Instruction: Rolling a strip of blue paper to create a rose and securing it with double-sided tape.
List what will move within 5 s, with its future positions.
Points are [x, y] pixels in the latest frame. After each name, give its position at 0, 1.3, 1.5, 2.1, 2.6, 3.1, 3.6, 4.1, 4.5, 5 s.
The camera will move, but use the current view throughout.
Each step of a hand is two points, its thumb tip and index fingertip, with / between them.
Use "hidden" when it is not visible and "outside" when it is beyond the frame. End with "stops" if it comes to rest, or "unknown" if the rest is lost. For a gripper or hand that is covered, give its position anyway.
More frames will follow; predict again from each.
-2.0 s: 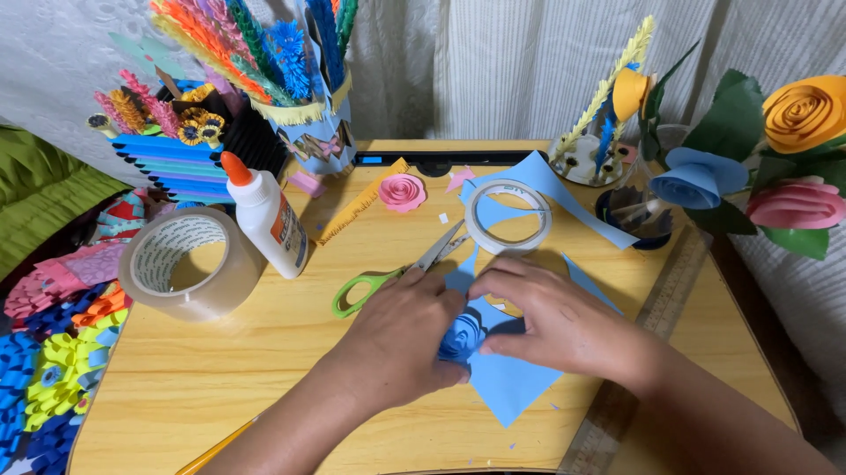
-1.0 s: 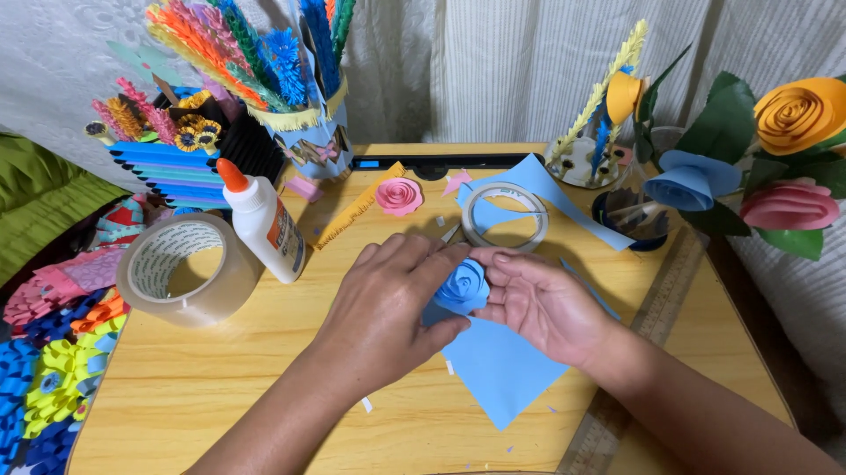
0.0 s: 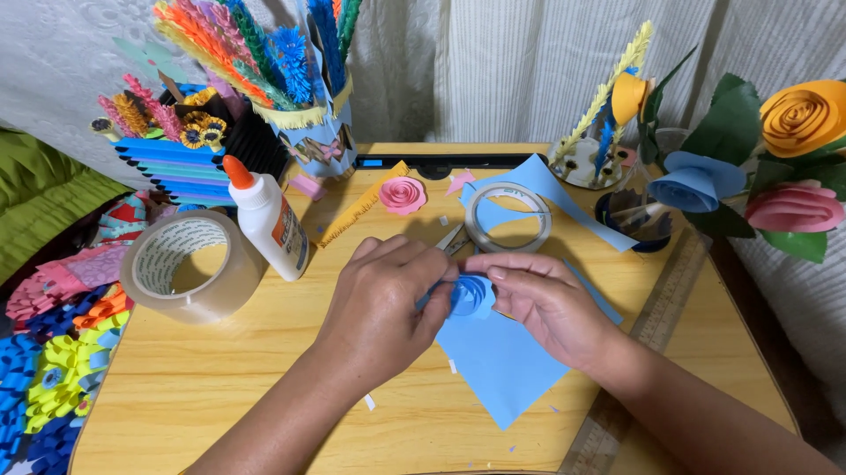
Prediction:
blue paper spiral rose: [467, 296] [462, 280] [461, 277] [465, 289] [456, 289] [490, 284] [482, 290] [496, 299] [488, 278] [479, 261]
left hand: [444, 284]/[448, 292] [428, 272]/[446, 262] [427, 267]/[442, 257] [439, 289]/[450, 274] [437, 288]/[456, 271] [446, 340]/[469, 316] [406, 230]/[411, 229] [384, 241]/[397, 233] [411, 278]/[422, 262] [450, 321]/[437, 293]
right hand: [490, 270]/[463, 259] [493, 273]/[487, 264] [492, 274]/[484, 264] [486, 287]/[484, 269] [484, 287]/[480, 269] [500, 265]/[495, 249] [502, 269]/[499, 247] [499, 276]/[501, 247] [503, 267]/[501, 234] [511, 247]/[513, 207]

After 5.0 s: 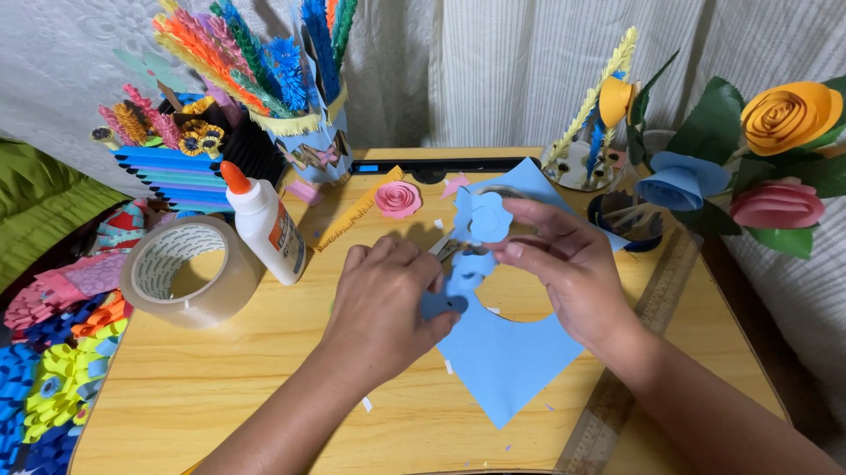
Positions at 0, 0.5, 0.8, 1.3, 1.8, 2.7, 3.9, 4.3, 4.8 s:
blue paper spiral rose: [471, 260] [537, 312] [491, 336] [445, 429] stops
white double-sided tape roll: [505, 215] [505, 215] [505, 215] [505, 215] [456, 224] [469, 230] [502, 298] [488, 300] [494, 299]
green-handled scissors: [439, 249] [439, 249] [439, 249] [439, 249] [439, 249] [439, 249] [398, 288] [396, 286] [390, 273]
left hand: [446, 322]/[433, 294] [436, 280]/[434, 274] [428, 287]/[432, 274] [421, 274]/[432, 266] [422, 237]/[399, 201] [429, 252]/[435, 239] [365, 307]/[360, 302] [370, 317]/[365, 306] [354, 310]/[353, 285]
right hand: [504, 248]/[505, 208] [573, 231]/[552, 222] [494, 309]/[479, 293] [521, 260]/[509, 226] [493, 253]/[482, 250] [495, 257]/[492, 213] [513, 253]/[504, 235] [512, 286]/[497, 251] [508, 293]/[504, 247]

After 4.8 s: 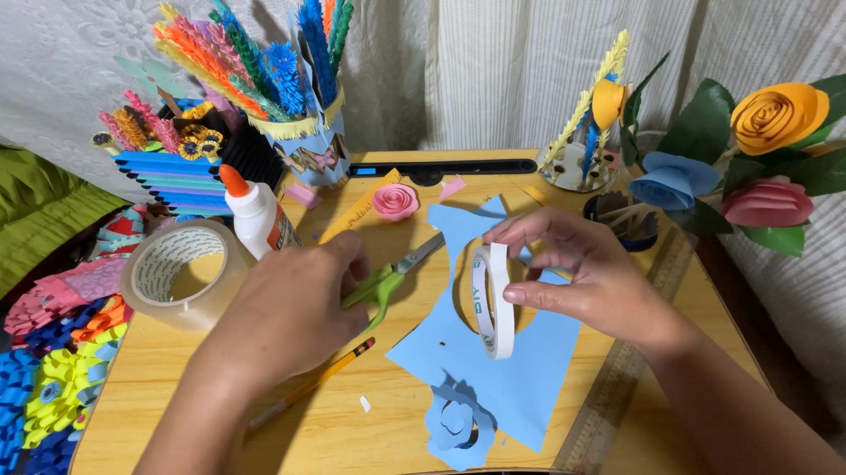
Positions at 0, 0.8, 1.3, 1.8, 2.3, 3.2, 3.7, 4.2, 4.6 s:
white double-sided tape roll: [493, 300] [487, 291] [485, 292] [489, 296] [483, 302] [482, 303] [496, 284] [482, 276] [482, 276]
green-handled scissors: [390, 274] [333, 230] [384, 254] [408, 289] [420, 293] [421, 294] [383, 265] [392, 278] [394, 274]
blue paper sheet with circular cutout: [494, 368] [463, 340] [468, 352] stops
white glue bottle with orange cap: [262, 224] [269, 226] [217, 229] [233, 237] stops
left hand: [355, 311]/[354, 287] [304, 283]/[302, 196] [345, 310]/[358, 229] [351, 334]/[393, 266] [361, 333]/[411, 270] [356, 321]/[405, 275] [359, 308]/[352, 268] [370, 321]/[361, 285] [451, 273]/[450, 268]
right hand: [508, 294]/[503, 249] [510, 296]/[507, 246] [511, 291]/[502, 240] [509, 295]/[500, 247] [504, 308]/[496, 263] [505, 310]/[495, 269] [540, 276]/[531, 240] [518, 290]/[490, 246] [493, 313]/[464, 266]

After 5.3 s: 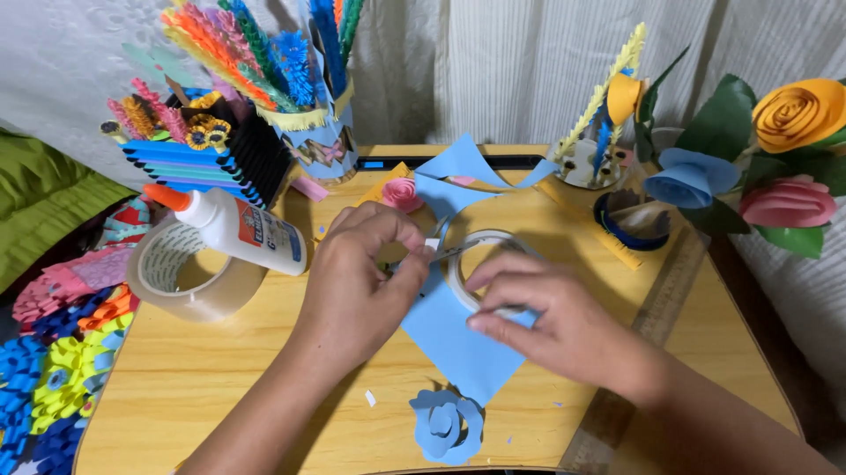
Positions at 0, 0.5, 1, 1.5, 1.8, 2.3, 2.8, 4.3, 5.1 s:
blue paper spiral rose: [448, 425] [441, 438] [482, 297] [478, 281] [475, 287] [469, 296] [478, 285] [476, 284] [473, 291]
left hand: [419, 254]/[419, 254] [423, 260]/[418, 237] [433, 250]/[419, 238] [464, 282]/[455, 276] [444, 278]/[451, 260] [440, 279]/[446, 251] [464, 275]/[458, 279] [464, 276]/[454, 283] [460, 275]/[449, 286]
right hand: [471, 324]/[480, 323] [441, 460]/[405, 399] [496, 273]/[460, 254] [495, 306]/[465, 245] [492, 323]/[462, 253] [482, 287]/[492, 252] [483, 282]/[480, 260] [479, 288]/[478, 262] [476, 290]/[482, 232]

